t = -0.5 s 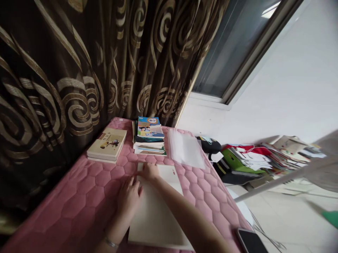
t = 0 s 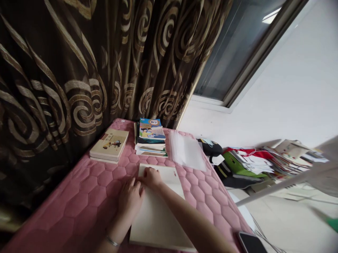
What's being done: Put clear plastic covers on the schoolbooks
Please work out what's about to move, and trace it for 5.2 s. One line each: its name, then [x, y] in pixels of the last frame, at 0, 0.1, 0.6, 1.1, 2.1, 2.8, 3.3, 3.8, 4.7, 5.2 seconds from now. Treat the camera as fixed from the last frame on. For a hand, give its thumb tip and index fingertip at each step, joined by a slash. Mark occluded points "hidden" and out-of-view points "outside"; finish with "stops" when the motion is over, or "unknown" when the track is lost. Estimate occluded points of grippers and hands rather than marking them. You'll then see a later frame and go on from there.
left hand: [141, 186]/[141, 184] [141, 186]/[141, 185] [141, 186]/[141, 184] [152, 187]/[152, 182] [179, 194]/[176, 186] [179, 194]/[176, 189] [175, 191]/[172, 184] [151, 177]/[154, 167] [149, 179]/[146, 170] [174, 251]/[173, 218]
right hand: [137, 176]/[143, 175] [138, 176]/[144, 176] [142, 168]/[144, 165] [180, 184]/[174, 190] [176, 178]/[179, 177] [176, 177]/[179, 177] [176, 177]/[179, 178] [153, 172]/[151, 165] [164, 174]/[168, 170] [159, 174]/[158, 162]

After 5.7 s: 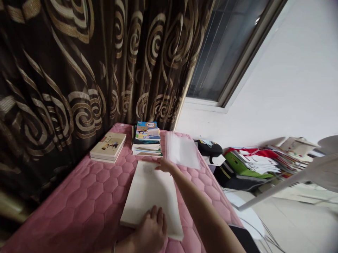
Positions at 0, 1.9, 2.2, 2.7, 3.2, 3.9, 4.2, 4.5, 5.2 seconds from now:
cream illustrated book in a clear plastic cover: [153, 196] [147, 181] [143, 180] [145, 181] [144, 182] [146, 183] [152, 185] stops

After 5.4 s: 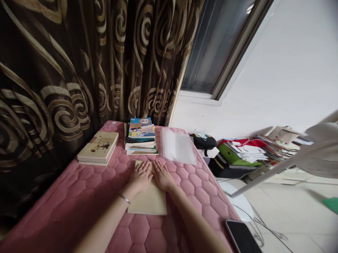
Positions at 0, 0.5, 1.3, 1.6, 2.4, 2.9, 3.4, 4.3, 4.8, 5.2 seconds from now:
cream illustrated book in a clear plastic cover: [148, 187] [148, 187] [147, 187] [147, 186] [147, 187] [146, 187] [142, 181] [146, 185] [148, 179] [148, 181]
left hand: [150, 174]/[150, 164] [144, 188]/[146, 175] [145, 198]/[143, 184] [152, 199]/[151, 184] [132, 197]/[135, 184] [135, 197]/[132, 193] [135, 184]/[132, 182] [131, 177]/[131, 176] [135, 169]/[134, 169] [133, 172]/[132, 167]
right hand: [153, 172]/[153, 163] [153, 171]/[154, 163] [154, 197]/[154, 183] [154, 200]/[154, 184] [158, 204]/[158, 188] [157, 203]/[159, 188] [147, 188]/[147, 172] [157, 173]/[155, 177] [160, 168]/[156, 170] [159, 171]/[158, 175]

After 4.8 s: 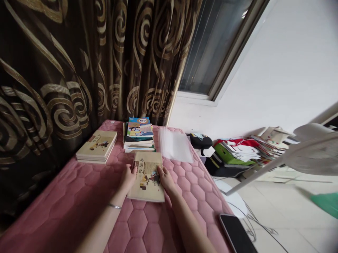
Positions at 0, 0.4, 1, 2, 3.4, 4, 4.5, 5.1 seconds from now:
left hand: [134, 167]/[133, 167] [132, 170]/[131, 165] [147, 177]/[149, 168] [141, 162]/[140, 155] [138, 185]/[141, 172] [133, 200]/[136, 181] [132, 190]/[136, 175] [132, 189]/[136, 174]
right hand: [158, 165]/[155, 167] [157, 168]/[156, 173] [157, 169]/[157, 173] [155, 174]/[152, 166] [143, 173]/[144, 162] [158, 204]/[156, 182] [157, 193]/[154, 175] [157, 193]/[154, 175]

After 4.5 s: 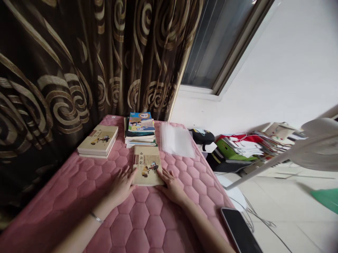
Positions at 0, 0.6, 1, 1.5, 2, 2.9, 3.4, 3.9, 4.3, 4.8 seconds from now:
left hand: [133, 184]/[137, 169] [133, 183]/[137, 168] [140, 185]/[145, 177] [140, 183]/[145, 182] [132, 182]/[136, 180] [140, 184]/[141, 175] [141, 183]/[142, 175] [130, 182]/[136, 176] [129, 182]/[137, 176] [144, 185]/[140, 173]
right hand: [158, 187]/[155, 169] [158, 186]/[155, 169] [153, 187]/[152, 176] [147, 184]/[148, 181] [159, 185]/[157, 180] [149, 188]/[153, 173] [149, 185]/[152, 172] [160, 185]/[158, 177] [161, 185]/[158, 176] [147, 186]/[153, 173]

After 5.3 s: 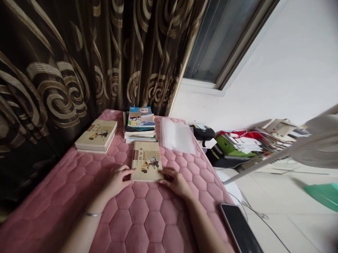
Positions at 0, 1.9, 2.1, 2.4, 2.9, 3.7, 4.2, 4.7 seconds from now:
cream illustrated book in a clear plastic cover: [147, 161] [140, 164] [146, 160] stops
right hand: [159, 181]/[158, 172] [160, 160]/[162, 166] [166, 164]/[166, 171] [168, 165]/[165, 166] [168, 164]/[166, 165] [167, 174]/[165, 168] [158, 175]/[158, 168] [161, 171]/[161, 169]

